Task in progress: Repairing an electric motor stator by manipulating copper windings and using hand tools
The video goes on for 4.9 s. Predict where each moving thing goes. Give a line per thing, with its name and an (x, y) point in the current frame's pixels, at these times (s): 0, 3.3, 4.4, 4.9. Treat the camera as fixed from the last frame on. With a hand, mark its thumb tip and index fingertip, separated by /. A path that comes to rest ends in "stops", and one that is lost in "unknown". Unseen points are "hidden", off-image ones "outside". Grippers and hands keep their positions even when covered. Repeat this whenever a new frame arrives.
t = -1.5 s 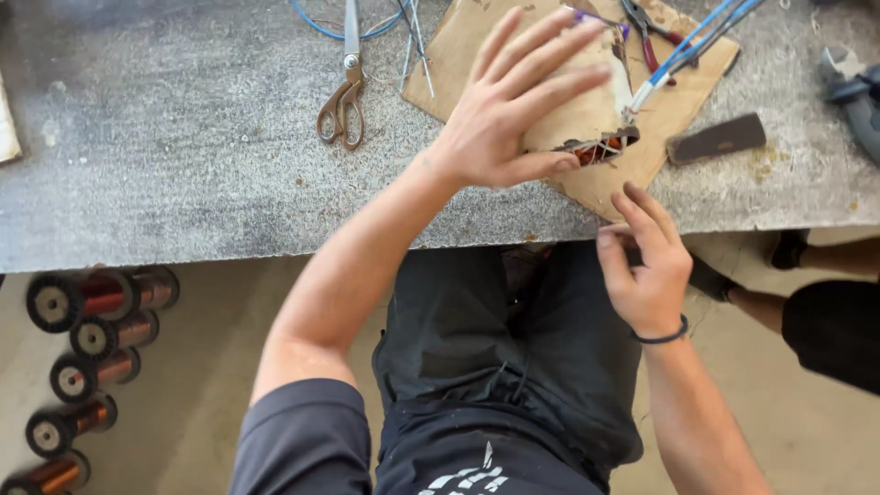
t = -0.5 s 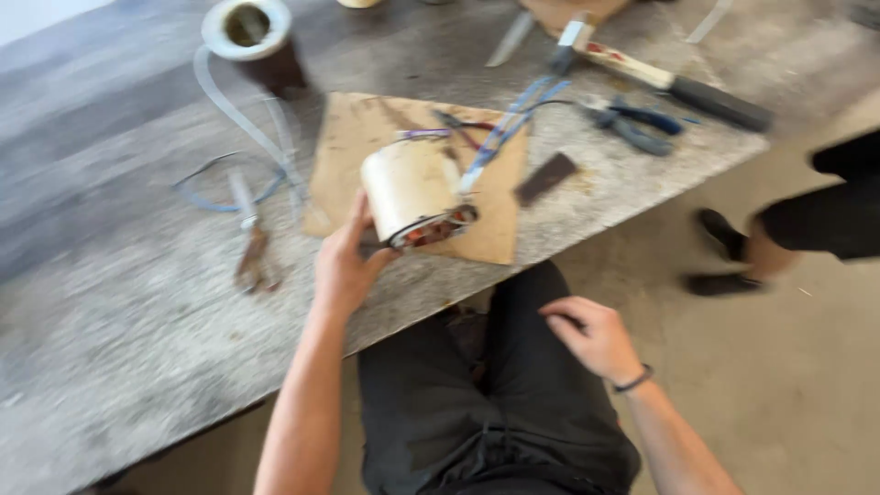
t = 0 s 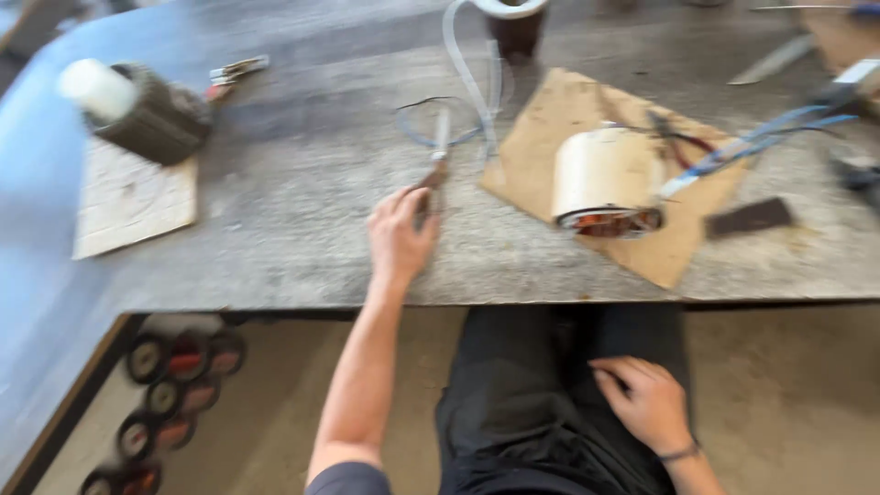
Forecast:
right hand: (603, 375)/(597, 369) (781, 260)/(783, 283) unknown

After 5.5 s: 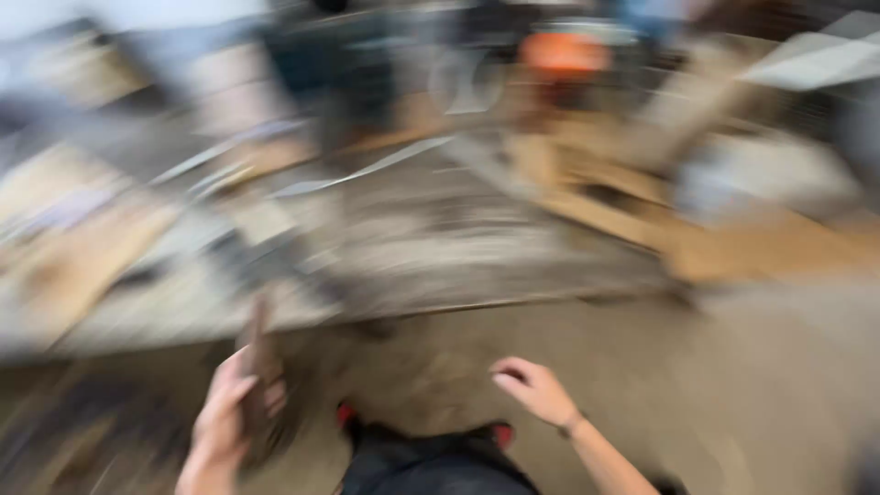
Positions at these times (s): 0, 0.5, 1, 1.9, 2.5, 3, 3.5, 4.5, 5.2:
dark brown tapered stick tool: (256, 360) outside outside outside outside outside outside outside outside
soft-faced mallet with black grip: outside outside (169, 453) outside outside outside outside outside outside
left hand: (256, 384)/(268, 358) outside outside outside outside outside outside outside outside
right hand: (497, 378)/(492, 373) outside (163, 478)/(144, 446) outside outside outside outside outside outside

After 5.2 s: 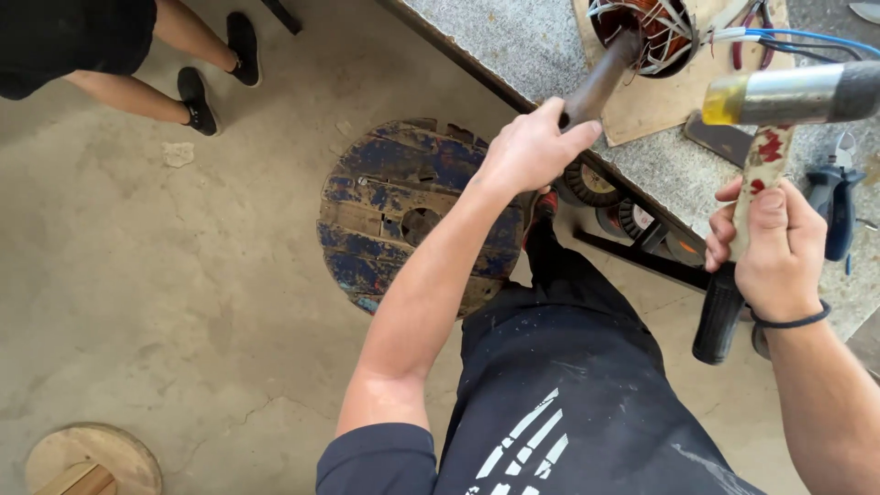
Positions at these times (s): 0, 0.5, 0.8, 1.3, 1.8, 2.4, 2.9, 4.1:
cream cylindrical motor stator with copper windings: (657, 21) (657, 21) (657, 21) (657, 21) (657, 21) (657, 21) (657, 21) (744, 6)
dark brown tapered stick tool: (595, 88) (611, 105) (614, 112) (620, 108) (617, 106) (484, 172) outside outside
soft-faced mallet with black grip: (751, 213) (778, 132) (799, 142) (811, 164) (719, 206) (808, 250) outside outside
left hand: (594, 125)/(569, 134) (607, 149)/(573, 145) (608, 154)/(574, 151) (618, 154)/(581, 150) (609, 156)/(577, 148) (498, 211)/(482, 191) (516, 16)/outside outside
right hand: (770, 181)/(729, 197) (781, 125)/(755, 138) (770, 139)/(747, 137) (829, 141)/(782, 161) (706, 175)/(702, 188) (813, 243)/(799, 241) outside outside

